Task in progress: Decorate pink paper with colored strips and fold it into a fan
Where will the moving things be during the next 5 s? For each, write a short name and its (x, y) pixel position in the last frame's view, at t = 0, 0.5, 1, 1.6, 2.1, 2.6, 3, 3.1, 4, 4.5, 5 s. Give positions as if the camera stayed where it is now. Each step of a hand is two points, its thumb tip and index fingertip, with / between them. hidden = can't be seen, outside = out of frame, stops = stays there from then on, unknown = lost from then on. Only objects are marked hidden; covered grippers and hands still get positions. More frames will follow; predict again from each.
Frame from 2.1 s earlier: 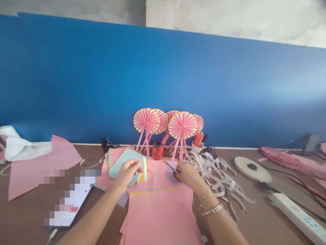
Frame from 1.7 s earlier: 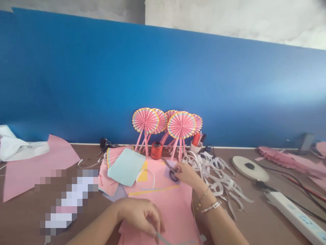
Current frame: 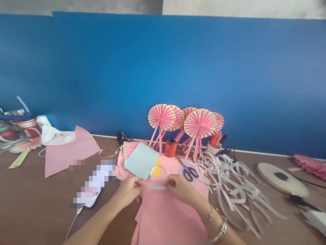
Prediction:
thin light blue paper strip: (160, 188) (160, 189) (161, 189) (161, 188) (161, 188) (163, 188) (163, 188) (163, 188) (167, 189) (168, 188) (171, 190)
left hand: (145, 187)/(142, 190) (145, 188)/(141, 191) (144, 188)/(142, 191) (143, 188)/(142, 191) (141, 189)/(142, 187) (155, 200)/(162, 201) (155, 205)/(159, 199) (155, 205)/(159, 199) (155, 214)/(164, 198) (155, 211)/(165, 196) (153, 206)/(163, 193)
right hand: (172, 188)/(164, 188) (173, 189)/(165, 189) (173, 189)/(166, 188) (172, 189)/(166, 188) (172, 190)/(166, 187) (172, 190)/(166, 187) (172, 190)/(166, 187) (172, 189)/(166, 187) (179, 189)/(174, 187) (179, 189)/(174, 186) (190, 190)/(184, 186)

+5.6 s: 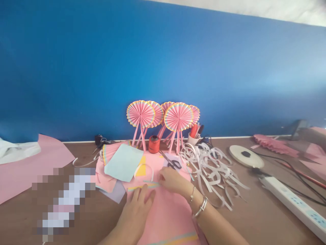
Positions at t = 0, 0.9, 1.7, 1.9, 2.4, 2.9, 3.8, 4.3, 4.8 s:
thin light blue paper strip: (156, 185) (164, 185) (166, 187) (166, 187) (166, 188) (168, 187) (168, 187) (169, 187) (167, 185)
left hand: (139, 207)/(153, 192) (156, 201)/(165, 196) (158, 202)/(164, 200) (158, 202)/(164, 200) (157, 201)/(165, 199) (156, 201)/(166, 189) (155, 203)/(165, 190) (155, 204)/(165, 190) (153, 197)/(164, 187)
right hand: (165, 182)/(163, 186) (178, 183)/(180, 187) (180, 183)/(184, 188) (180, 183)/(183, 187) (180, 184)/(183, 189) (182, 185)/(182, 189) (183, 187)/(184, 189) (182, 183)/(184, 188) (175, 184)/(175, 186)

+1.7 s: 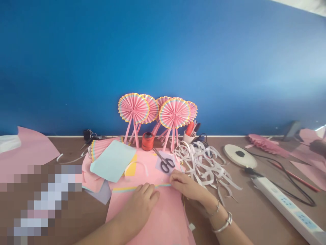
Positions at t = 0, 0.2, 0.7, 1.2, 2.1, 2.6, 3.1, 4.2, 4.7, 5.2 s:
pink paper sheet with striped edges: (153, 214) (153, 214) (153, 214) (153, 214) (153, 214) (153, 214) (151, 212) (144, 213) (144, 212) (152, 202)
thin light blue paper strip: (157, 186) (157, 187) (158, 187) (160, 187) (160, 186) (161, 186) (159, 184) hidden hidden (153, 175)
left hand: (148, 201)/(155, 200) (148, 201)/(155, 199) (148, 201)/(156, 199) (146, 201)/(158, 188) (145, 202)/(157, 189) (145, 203)/(157, 189) (143, 197)/(155, 186) (152, 184)/(147, 189) (158, 184)/(148, 190) (142, 172)/(140, 178)
right hand: (172, 183)/(175, 188) (172, 183)/(175, 188) (172, 184)/(175, 189) (174, 185)/(174, 189) (175, 186)/(176, 188) (175, 183)/(176, 188) (167, 184)/(167, 186) (174, 169)/(173, 172) (176, 169)/(174, 164) (177, 173)/(174, 167)

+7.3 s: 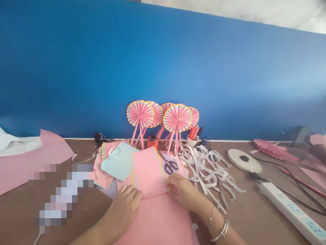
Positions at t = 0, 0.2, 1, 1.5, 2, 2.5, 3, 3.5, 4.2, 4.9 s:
pink paper sheet with striped edges: (149, 174) (148, 173) (147, 173) (147, 172) (147, 172) (147, 172) (145, 170) (126, 151) (146, 172) (146, 171)
left hand: (134, 200)/(139, 206) (131, 200)/(136, 204) (129, 195)/(130, 200) (128, 196)/(135, 195) (137, 197)/(149, 195) (122, 202)/(128, 205) (142, 195)/(144, 204) (129, 177)/(134, 176) (135, 194)/(136, 201) (130, 189)/(130, 195)
right hand: (175, 191)/(169, 191) (172, 191)/(169, 194) (170, 187)/(170, 191) (171, 189)/(168, 191) (160, 192)/(152, 193) (172, 191)/(165, 195) (168, 187)/(163, 191) (172, 185)/(166, 184) (167, 190)/(165, 194) (167, 187)/(166, 192)

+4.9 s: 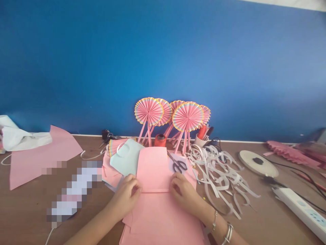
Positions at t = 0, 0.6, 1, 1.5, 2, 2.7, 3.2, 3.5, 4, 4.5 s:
left hand: (138, 188)/(139, 194) (138, 189)/(137, 194) (137, 190)/(136, 195) (139, 195)/(156, 191) (119, 198)/(127, 204) (146, 202)/(153, 198) (149, 210)/(151, 211) (157, 182)/(158, 184) (151, 187)/(158, 173) (142, 194)/(144, 199)
right hand: (176, 187)/(175, 193) (176, 188)/(176, 193) (176, 189)/(176, 193) (171, 193)/(162, 193) (174, 191)/(172, 198) (179, 186)/(174, 190) (180, 179)/(176, 181) (176, 187)/(170, 187) (173, 195)/(168, 190) (176, 193)/(171, 196)

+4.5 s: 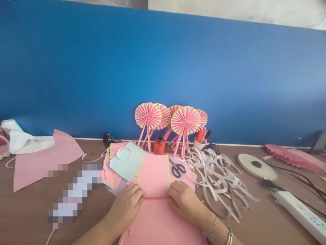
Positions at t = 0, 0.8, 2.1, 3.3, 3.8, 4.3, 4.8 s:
left hand: (140, 196)/(143, 201) (139, 191)/(141, 195) (139, 190)/(143, 192) (149, 187)/(150, 195) (147, 185)/(154, 176) (149, 195)/(152, 198) (139, 192)/(140, 199)
right hand: (175, 196)/(169, 199) (176, 194)/(172, 197) (175, 192)/(170, 189) (172, 196)/(161, 194) (170, 197)/(164, 192) (174, 195)/(171, 200) (175, 192)/(172, 197)

